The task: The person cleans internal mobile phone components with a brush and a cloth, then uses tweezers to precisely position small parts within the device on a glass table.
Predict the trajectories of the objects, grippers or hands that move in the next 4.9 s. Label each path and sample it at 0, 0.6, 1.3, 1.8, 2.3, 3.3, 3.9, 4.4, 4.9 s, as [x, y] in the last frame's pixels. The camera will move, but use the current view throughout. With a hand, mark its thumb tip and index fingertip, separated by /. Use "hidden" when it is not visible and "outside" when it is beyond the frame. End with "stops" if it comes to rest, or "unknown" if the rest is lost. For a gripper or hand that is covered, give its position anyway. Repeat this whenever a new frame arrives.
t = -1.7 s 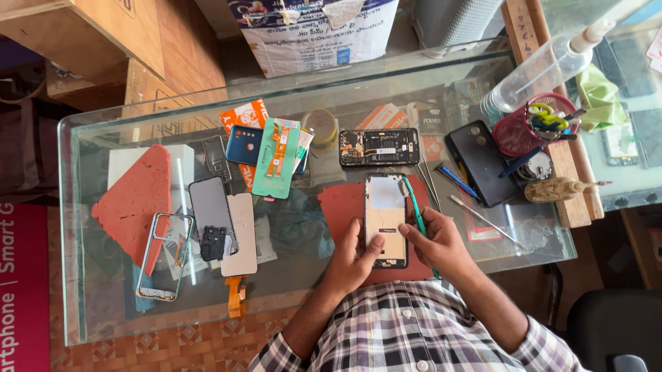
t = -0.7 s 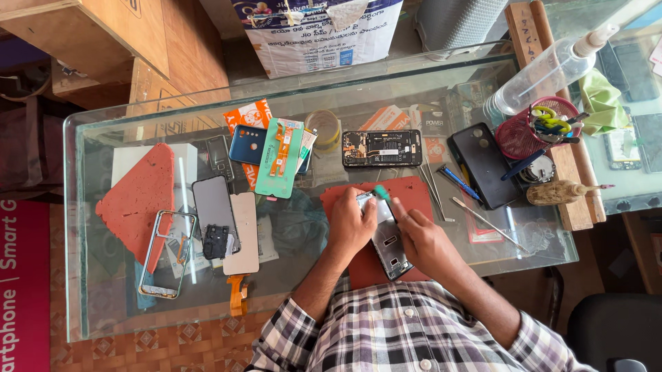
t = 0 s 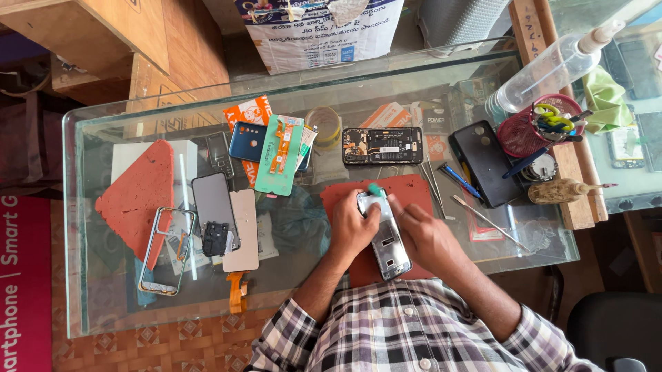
green toothbrush: [388, 202] [386, 207] [464, 186] stops
light green cloth: [606, 101] [606, 101] [606, 101] [631, 114] [541, 211] [462, 245] [457, 231] [460, 228] [464, 222]
left hand: [376, 204]/[370, 198] [373, 202]/[369, 196] [378, 203]/[372, 196] [378, 200]/[368, 185] [397, 202]/[387, 180] [452, 219]/[448, 216] [438, 208]/[435, 217] [434, 209]/[436, 215] [440, 212]/[438, 203]
right hand: [403, 230]/[390, 196] [398, 231]/[384, 202] [637, 158]/[637, 150] [661, 120]/outside [584, 184]/[584, 178] [476, 221]/[474, 213] [450, 216]/[455, 206] [457, 217]/[458, 201] [447, 216]/[447, 210]

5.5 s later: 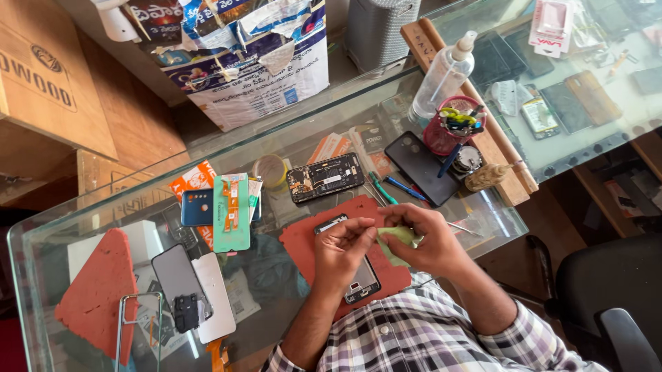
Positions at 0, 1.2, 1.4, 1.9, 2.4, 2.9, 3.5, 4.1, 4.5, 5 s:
light green cloth: [396, 243] [357, 247] [361, 243] [348, 231] [346, 229] stops
left hand: [372, 230]/[374, 221] [321, 229]/[306, 217] [338, 231]/[318, 222] [343, 232]/[340, 223] stops
right hand: [386, 241]/[385, 222] [353, 241]/[356, 236] [355, 237]/[357, 232] [346, 224]/[348, 217] stops

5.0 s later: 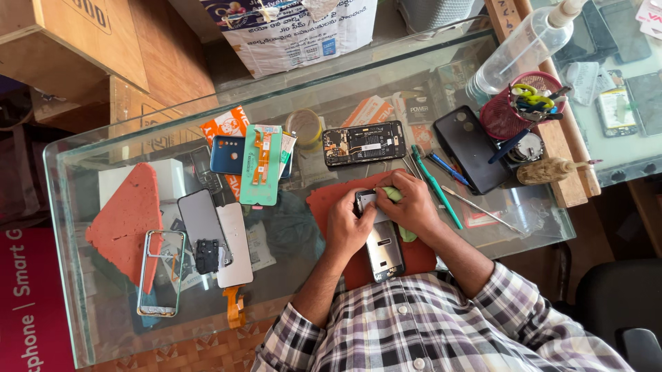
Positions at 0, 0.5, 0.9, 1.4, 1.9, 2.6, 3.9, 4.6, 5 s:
black and silver phone frame: [380, 236] [381, 237] [378, 233] [367, 241] [370, 243] [399, 232] [400, 230] [379, 247] [374, 262]
green toothbrush: [438, 189] [438, 189] [438, 189] [435, 180] [447, 191] [435, 230] [437, 224] [474, 190] [473, 166]
light green cloth: [393, 195] [392, 196] [405, 191] [432, 190] [470, 190] [470, 190] [470, 190] [470, 190] [443, 199]
left hand: [373, 203]/[371, 194] [374, 204]/[373, 195] [371, 205]/[370, 195] [370, 208]/[370, 206] [373, 210]/[375, 202] [393, 241]/[402, 220] [391, 238]/[402, 219] [378, 229]/[381, 215] [374, 220]/[377, 207]
right hand: [379, 192]/[382, 187] [375, 193]/[381, 189] [393, 188]/[397, 180] [436, 187]/[439, 177] [444, 193]/[437, 187] [405, 254]/[447, 230] [404, 243]/[448, 228] [437, 186]/[473, 195] [458, 178]/[465, 159]

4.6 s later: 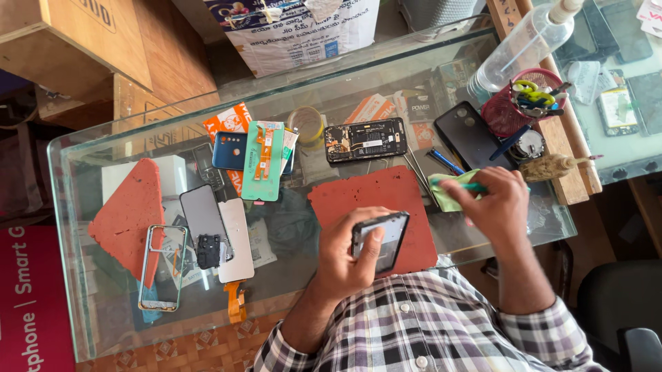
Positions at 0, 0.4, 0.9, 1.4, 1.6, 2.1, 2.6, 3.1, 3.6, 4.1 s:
black and silver phone frame: [381, 243] [377, 257] [367, 238] [371, 238] [374, 240] [365, 255] stops
light green cloth: [453, 191] [449, 192] [447, 193] [442, 195] [419, 210] [405, 223] [395, 231] [397, 229] [429, 225] [407, 240]
left hand: [379, 227]/[382, 213] [375, 219]/[378, 206] [363, 200]/[361, 196] [362, 202]/[347, 185] [366, 202]/[344, 181] [395, 217]/[393, 215] [380, 235]/[376, 206] [396, 228]/[399, 220] [405, 235]/[391, 228] [394, 221]/[398, 218]
right hand: [438, 185]/[474, 195] [459, 177]/[466, 158] [441, 192]/[442, 182] [441, 187]/[444, 176] [423, 199]/[420, 189] [413, 208]/[409, 204] [413, 221]/[415, 212] [421, 231]/[414, 209] [419, 228]/[431, 219] [415, 239]/[408, 229]

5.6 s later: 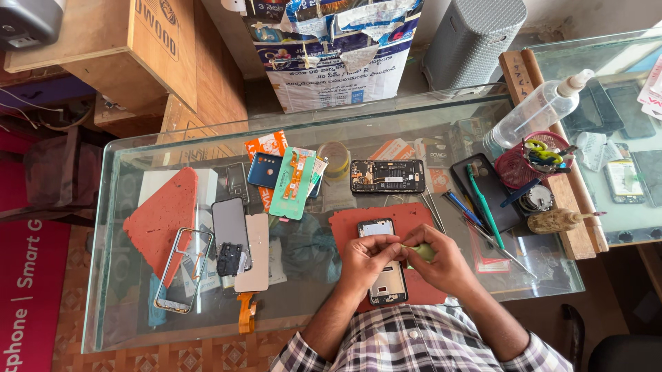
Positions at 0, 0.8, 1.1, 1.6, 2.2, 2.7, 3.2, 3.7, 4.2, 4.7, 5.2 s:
light green cloth: [422, 252] [418, 249] [416, 251] [407, 240] [397, 227] [396, 227] [395, 227] [397, 227] [395, 230] stops
left hand: [396, 246]/[399, 240] [390, 240]/[392, 236] [388, 240]/[389, 235] [363, 229]/[353, 217] [381, 233]/[376, 227] stops
right hand: [404, 251]/[410, 246] [400, 250]/[398, 241] [398, 252]/[400, 245] [390, 238]/[393, 233] [383, 225]/[386, 220] [383, 226]/[386, 221] [382, 225]/[385, 219] [384, 227]/[387, 221] [382, 229]/[385, 221] stops

